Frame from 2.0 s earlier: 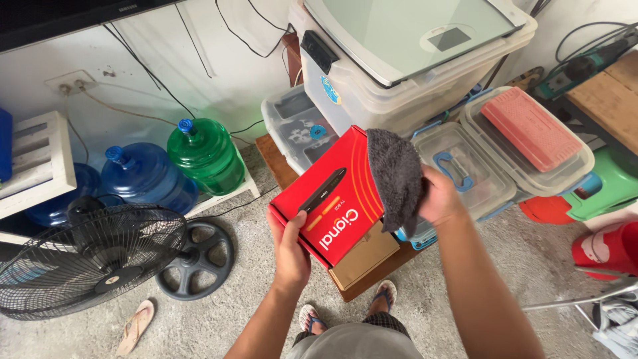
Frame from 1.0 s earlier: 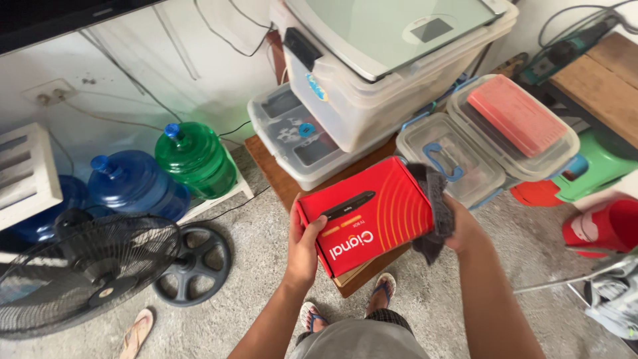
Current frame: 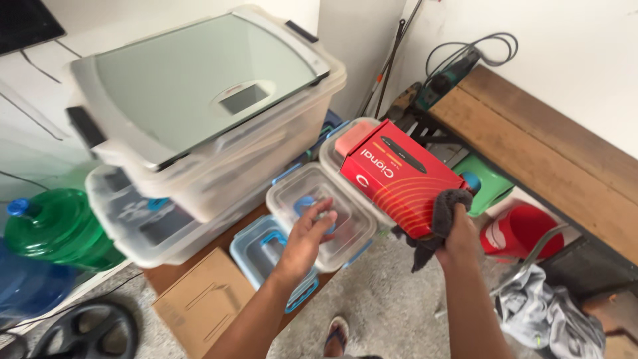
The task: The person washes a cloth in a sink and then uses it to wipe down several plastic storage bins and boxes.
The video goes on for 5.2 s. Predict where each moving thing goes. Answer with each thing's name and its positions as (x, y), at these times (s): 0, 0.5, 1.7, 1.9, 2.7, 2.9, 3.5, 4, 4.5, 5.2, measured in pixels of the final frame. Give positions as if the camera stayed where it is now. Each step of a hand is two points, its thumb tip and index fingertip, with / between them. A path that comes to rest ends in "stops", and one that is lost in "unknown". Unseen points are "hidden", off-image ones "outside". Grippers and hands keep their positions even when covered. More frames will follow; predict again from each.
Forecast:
red Cignal box: (402, 177) (393, 154) (400, 145) stops
dark gray cloth: (439, 225) (430, 186) (297, 241) (288, 251) (219, 258) (194, 284) (196, 312) outside outside (314, 323)
brown PLDT cardboard box: (204, 304) (204, 304) (245, 288) (238, 293) (189, 309) (168, 312) (234, 325) outside outside outside
left hand: (330, 215)/(330, 200) (347, 212)/(344, 207) (232, 317)/(227, 332) (220, 320)/(219, 334) (169, 344)/(163, 333) (158, 345)/(152, 324) outside/(194, 333) outside outside outside
right hand: (456, 203)/(443, 197) (442, 162)/(443, 167) (308, 239)/(303, 224) (294, 252)/(290, 235) (213, 268)/(226, 270) (191, 322)/(184, 303) (193, 349)/(172, 327) outside outside (317, 309)/(319, 299)

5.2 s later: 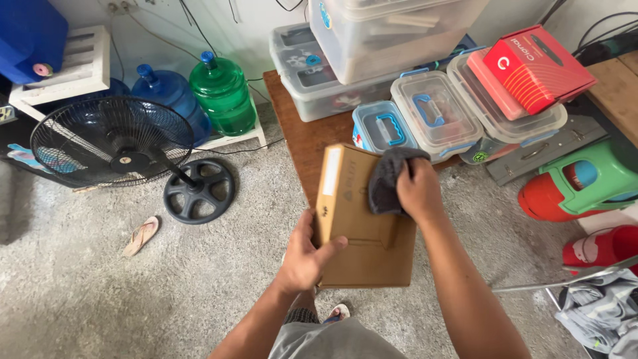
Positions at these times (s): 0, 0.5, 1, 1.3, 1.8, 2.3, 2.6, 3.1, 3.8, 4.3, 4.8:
dark gray cloth: (392, 177) (370, 213) (383, 192) (355, 176) (325, 152) (311, 137) (308, 121) (296, 114) (295, 92) (303, 97) (344, 99)
brown PLDT cardboard box: (366, 217) (328, 195) (331, 200) (321, 201) (286, 163) (271, 137) (264, 128) (249, 122) (259, 99) (265, 105) (297, 116)
left hand: (342, 240)/(328, 212) (301, 211)/(296, 195) (284, 171)/(267, 156) (297, 176)/(294, 170) (253, 145)/(251, 141) (253, 132)/(247, 135) (251, 129)/(241, 130) (242, 125)/(231, 123) (248, 106)/(237, 107) (256, 113)/(246, 113) (262, 120)/(261, 120)
right hand: (401, 163)/(402, 162) (378, 203)/(371, 201) (384, 178)/(376, 177) (348, 163)/(346, 161) (330, 141)/(335, 133) (297, 177)/(306, 149) (300, 151)/(309, 124) (288, 134)/(296, 103) (285, 121)/(292, 89) (296, 123)/(300, 88) (347, 90)/(345, 80)

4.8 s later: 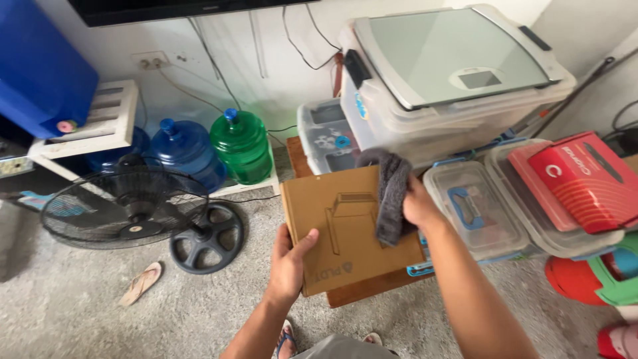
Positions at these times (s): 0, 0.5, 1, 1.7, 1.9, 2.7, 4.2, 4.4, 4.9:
dark gray cloth: (391, 191) (418, 216) (348, 243) (420, 255) (445, 274) (577, 354) outside (576, 288) (426, 259)
brown PLDT cardboard box: (349, 227) (339, 207) (322, 175) (346, 221) (364, 236) (533, 252) (604, 188) stops
small blue-lidded plastic container: (423, 254) (423, 254) (423, 254) (423, 254) (423, 254) (423, 254) (399, 237) (392, 238) (367, 249)
left hand: (312, 233)/(307, 224) (311, 222)/(305, 215) (305, 211)/(295, 208) (300, 230)/(304, 223) (311, 227)/(319, 223) (421, 239)/(424, 236) (392, 235)/(373, 229) (383, 239)/(368, 239) (350, 247)/(343, 248)
right hand: (396, 184)/(393, 170) (412, 213)/(407, 206) (340, 246)/(332, 238) (435, 236)/(425, 231) (460, 260)/(441, 248) (627, 339)/(604, 317) outside (587, 290)/(585, 284) (411, 291)/(407, 291)

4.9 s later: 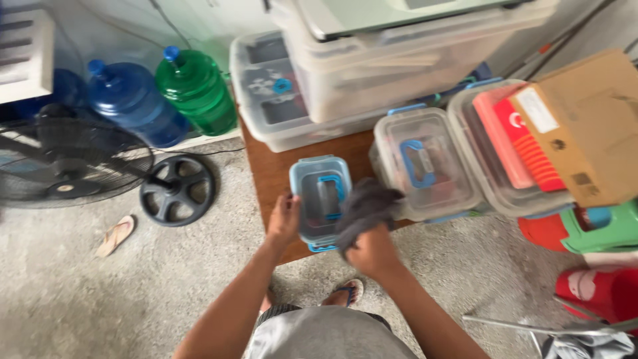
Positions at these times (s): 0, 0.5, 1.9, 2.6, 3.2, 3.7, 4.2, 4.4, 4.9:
dark gray cloth: (367, 209) (324, 203) (316, 190) (322, 200) (322, 208) (329, 215) (325, 210) stops
right hand: (348, 242)/(344, 241) (313, 213)/(315, 207) (303, 201)/(301, 184) (312, 216)/(317, 192) (327, 190)/(333, 185) (338, 204)/(344, 204) (335, 197)/(347, 187) (330, 199)/(341, 184) (335, 194)/(349, 186)

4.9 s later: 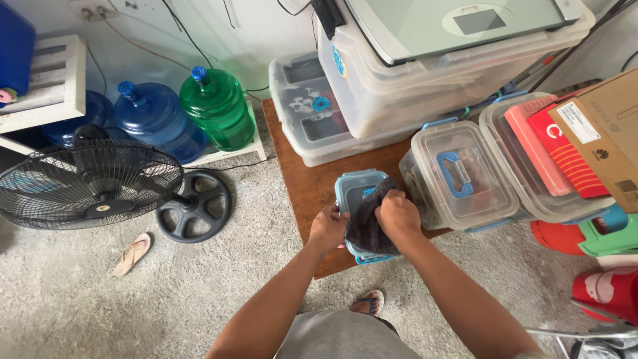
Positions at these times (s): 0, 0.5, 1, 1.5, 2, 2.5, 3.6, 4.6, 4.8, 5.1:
dark gray cloth: (370, 219) (375, 205) (370, 201) (371, 207) (378, 213) (370, 231) (373, 215) (359, 191) (369, 204) (372, 208)
left hand: (349, 215)/(340, 210) (348, 216)/(338, 205) (350, 214)/(341, 214) (352, 217)/(344, 213) (352, 213)/(345, 213) (342, 201)/(348, 211) (355, 211)/(348, 213) (358, 212)/(355, 219) (359, 214)/(352, 223) (349, 209)/(340, 220)
right hand: (382, 207)/(394, 199) (358, 224)/(367, 203) (358, 215)/(375, 190) (367, 222)/(382, 197) (369, 238)/(381, 219) (376, 263)/(373, 253) (369, 252)/(369, 235) (359, 187)/(360, 164) (377, 180)/(383, 167) (384, 195)/(394, 194)

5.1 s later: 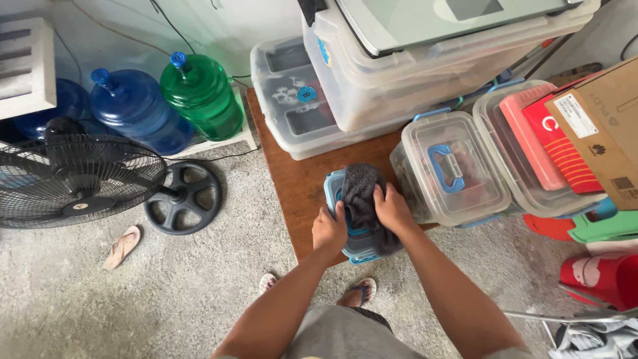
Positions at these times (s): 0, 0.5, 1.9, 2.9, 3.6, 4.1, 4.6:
dark gray cloth: (365, 199) (370, 223) (416, 247) (375, 258) (368, 247) (368, 230) (366, 229)
small blue-lidded plastic container: (355, 213) (356, 210) (340, 200) (342, 201) (343, 196) (344, 196) (348, 193)
left hand: (341, 203)/(332, 213) (339, 202)/(332, 213) (322, 189)/(309, 197) (335, 221)/(332, 241) (337, 218)/(330, 239) (336, 218)/(342, 235) (340, 213)/(345, 228)
right hand: (377, 187)/(387, 184) (388, 234)/(389, 229) (402, 252)/(430, 219) (360, 250)/(362, 217) (376, 241)/(367, 222) (353, 245)/(346, 235) (366, 243)/(360, 231)

